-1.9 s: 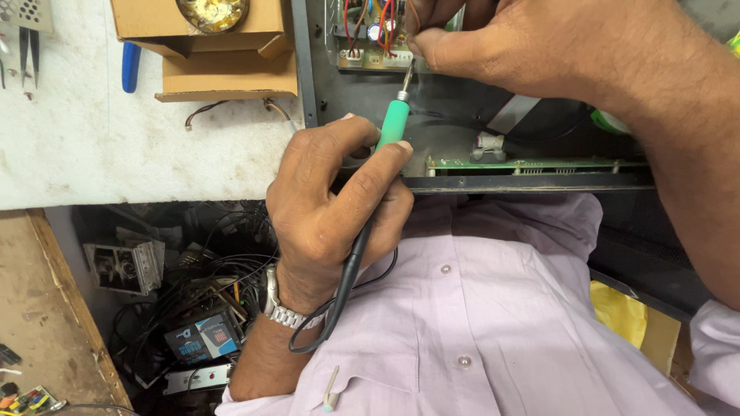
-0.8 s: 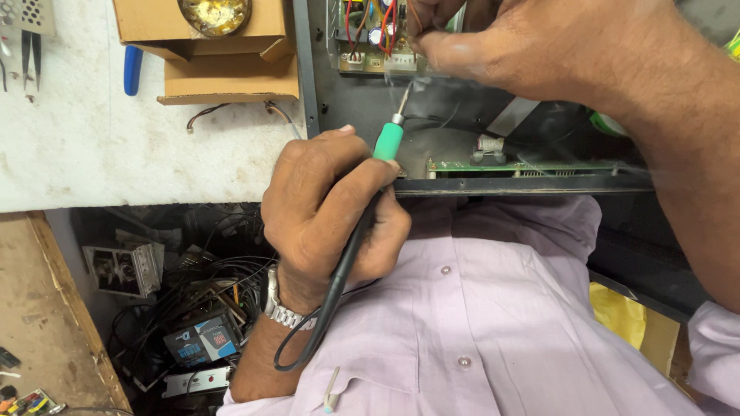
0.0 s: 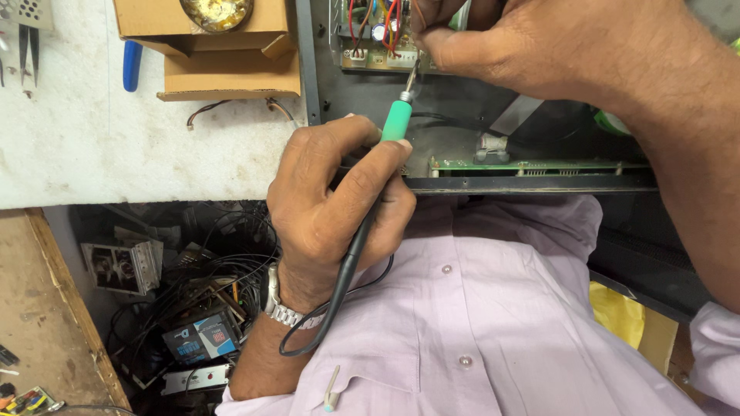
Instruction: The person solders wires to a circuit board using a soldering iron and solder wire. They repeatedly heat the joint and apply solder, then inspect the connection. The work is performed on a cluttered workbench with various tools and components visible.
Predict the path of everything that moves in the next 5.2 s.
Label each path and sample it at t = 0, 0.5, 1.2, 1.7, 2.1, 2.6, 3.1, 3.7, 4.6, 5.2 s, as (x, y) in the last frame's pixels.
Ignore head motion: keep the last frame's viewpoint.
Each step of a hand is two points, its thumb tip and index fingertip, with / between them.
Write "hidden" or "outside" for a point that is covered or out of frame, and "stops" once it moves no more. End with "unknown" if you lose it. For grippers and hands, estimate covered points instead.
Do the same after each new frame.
green-handled soldering iron: (392, 133) (392, 132) (388, 146) (388, 146) (387, 147) (386, 147) (385, 147) (384, 149) (380, 153) (378, 104)
thin brown wire: (417, 16) (418, 16) (416, 13) (417, 11) (411, 7) (413, 1) outside (411, 1) (411, 1) hidden
left hand: (393, 173)/(400, 142) (392, 172)/(399, 139) (383, 187)/(392, 156) (383, 184)/(392, 156) (383, 183)/(391, 156) (383, 187)/(388, 156) (381, 186)/(386, 155) (380, 187)/(385, 156) (375, 193)/(374, 160) (372, 138)/(359, 102)
right hand: (436, 45)/(463, 25) (441, 51)/(468, 37) (436, 48)/(458, 30) (426, 45)/(421, 22) (434, 43)/(418, 23) (433, 45)/(420, 19) (431, 45)/(421, 23) (433, 43)/(420, 21) outside outside

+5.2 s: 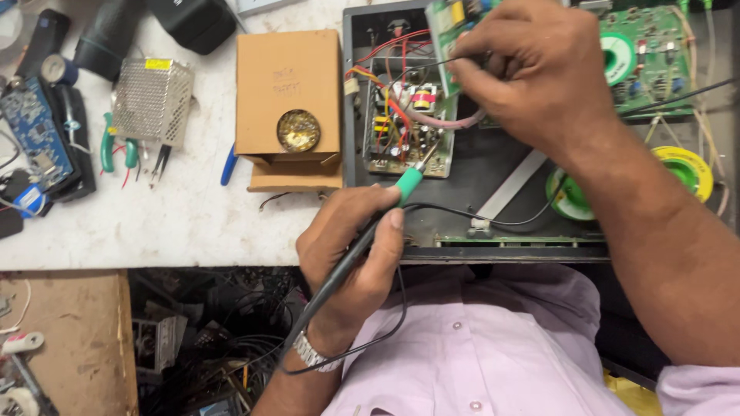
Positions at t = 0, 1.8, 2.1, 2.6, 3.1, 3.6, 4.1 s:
green-handled soldering iron: (398, 195) (383, 206) (384, 206) (387, 206) (397, 127) (415, 106) (411, 104)
thin black wire: (437, 64) (417, 81) (417, 81) (417, 81) (429, 51) (434, 45) (436, 44)
left hand: (394, 214)/(387, 194) (380, 218)/(375, 201) (380, 218)/(375, 201) (384, 216)/(376, 195) (389, 137)/(380, 120) (414, 121)/(404, 89) (408, 118)/(403, 87)
right hand: (464, 65)/(464, 51) (521, 101)/(536, 92) (505, 108)/(508, 100) (506, 100)/(512, 91) (460, 60)/(470, 52) (458, 44)/(459, 39) (453, 42)/(457, 34)

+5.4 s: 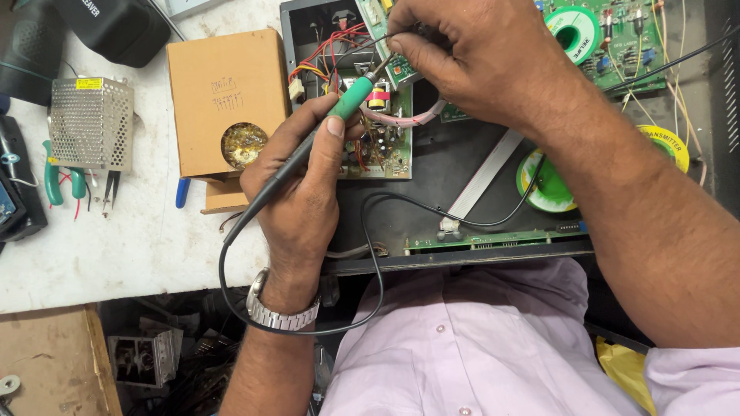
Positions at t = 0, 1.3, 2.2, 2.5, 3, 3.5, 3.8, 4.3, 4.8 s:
green-handled soldering iron: (340, 112) (357, 251) (176, 164) (217, 188) (226, 188) (157, 162) (156, 185) (317, 259) (369, 267)
round flux tin: (244, 146) (244, 146) (250, 149) (316, 179) (327, 181) (242, 148) (235, 141) stops
green solder wire spool: (571, 35) (571, 35) (571, 35) (571, 35) (571, 35) (571, 35) (571, 35) (637, 43) (547, 239)
thin black wire: (372, 43) (376, 74) (314, 124) (302, 142) (309, 135) (314, 120) (335, 109) (376, 89) (376, 89)
left hand: (335, 127)/(332, 99) (349, 266)/(339, 234) (271, 172)/(217, 151) (324, 211)/(260, 186) (344, 212)/(275, 185) (260, 166)/(204, 150) (221, 211)/(189, 176) (314, 297)/(289, 258) (365, 289)/(350, 261)

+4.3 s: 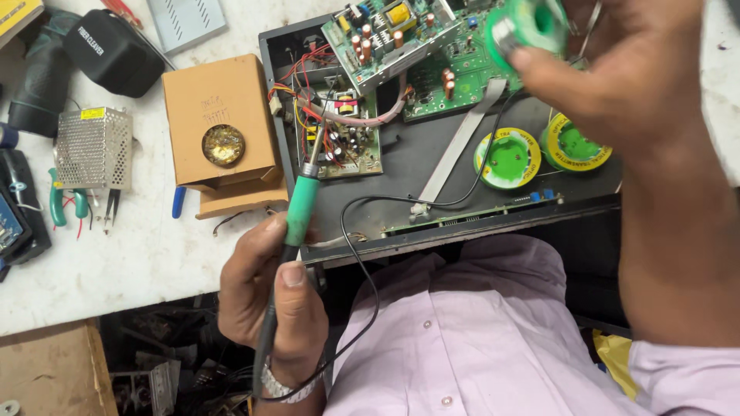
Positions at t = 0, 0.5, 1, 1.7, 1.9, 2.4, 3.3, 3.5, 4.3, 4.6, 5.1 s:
green-handled soldering iron: (296, 229) (343, 237) (344, 238) (338, 236) (338, 234) (337, 233) (340, 232) (341, 232) (213, 173) (215, 172) (273, 238)
green solder wire spool: (526, 32) (477, 186) (472, 227) (471, 222) (473, 224) (470, 225) (471, 227) (470, 227) (474, 198) (464, 190) (521, 187)
left hand: (295, 261)/(272, 230) (341, 255)/(326, 233) (339, 256)/(329, 229) (326, 246)/(327, 219) (322, 244)/(327, 219) (319, 237)/(332, 218) (323, 235)/(335, 217) (322, 236)/(333, 217) (214, 180)/(199, 168) (214, 182)/(201, 171) (256, 250)/(266, 226)
right hand: (513, 60)/(526, 14) (468, 205)/(465, 153) (455, 241)/(454, 204) (454, 235)/(453, 198) (457, 236)/(457, 199) (454, 238)/(453, 202) (456, 238)/(457, 204) (457, 236)/(454, 203) (451, 215)/(445, 161) (447, 207)/(442, 159) (457, 179)/(488, 159)

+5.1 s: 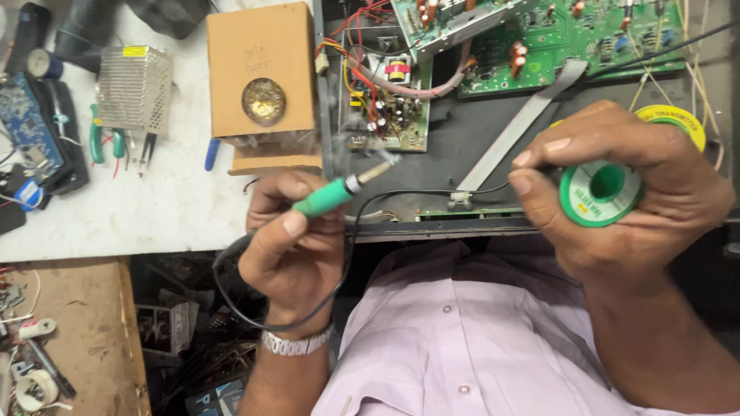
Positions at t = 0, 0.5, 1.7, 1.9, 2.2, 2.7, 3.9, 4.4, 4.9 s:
green-handled soldering iron: (306, 207) (350, 220) (299, 189) (291, 192) (280, 218) (332, 220) (354, 205) (361, 195) (365, 193)
green solder wire spool: (599, 191) (569, 214) (577, 105) stops
thin black wire: (390, 45) (390, 45) (390, 45) (400, 50) (375, 99) (389, 115) hidden hidden (398, 130)
left hand: (288, 217)/(301, 194) (333, 223)/(350, 205) (287, 201)/(284, 176) (277, 204)/(273, 180) (270, 229)/(271, 210) (332, 229)/(316, 213) (355, 212)/(345, 201) (364, 216)/(360, 195) (366, 220)/(367, 196)
right hand: (520, 170)/(565, 153) (485, 191)/(531, 169) (524, 109)/(545, 47) (466, 75)/(463, 55) (397, 125)/(378, 116) (394, 134)/(383, 124) unknown

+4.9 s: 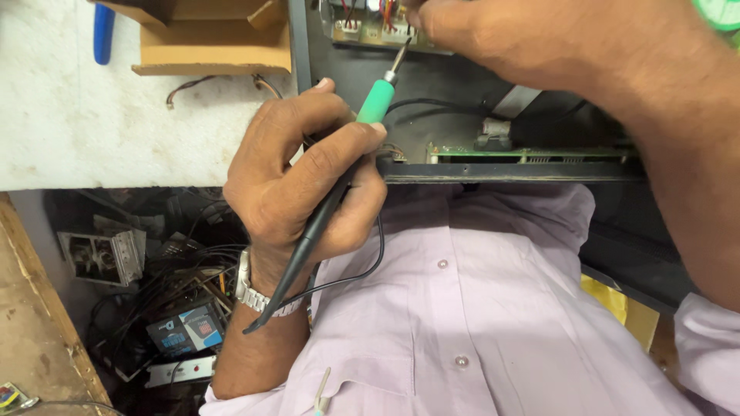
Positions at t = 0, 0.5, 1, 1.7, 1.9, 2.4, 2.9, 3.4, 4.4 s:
green-handled soldering iron: (367, 119) (368, 121) (371, 120) (366, 119) (365, 120) (365, 119) (361, 133) (356, 132) (367, 118)
thin black wire: (408, 16) outside stops
left hand: (364, 161)/(373, 125) (364, 166)/(374, 131) (365, 163)/(375, 132) (365, 161)/(374, 132) (365, 164)/(374, 133) (364, 161)/(373, 132) (355, 175)/(362, 145) (349, 176)/(358, 143) (361, 163)/(371, 130)
right hand: (437, 12)/(434, 15) (427, 10)/outside (434, 8)/outside (429, 12)/outside (429, 11)/outside (432, 12)/outside (434, 10)/outside (431, 14)/outside (425, 17)/outside

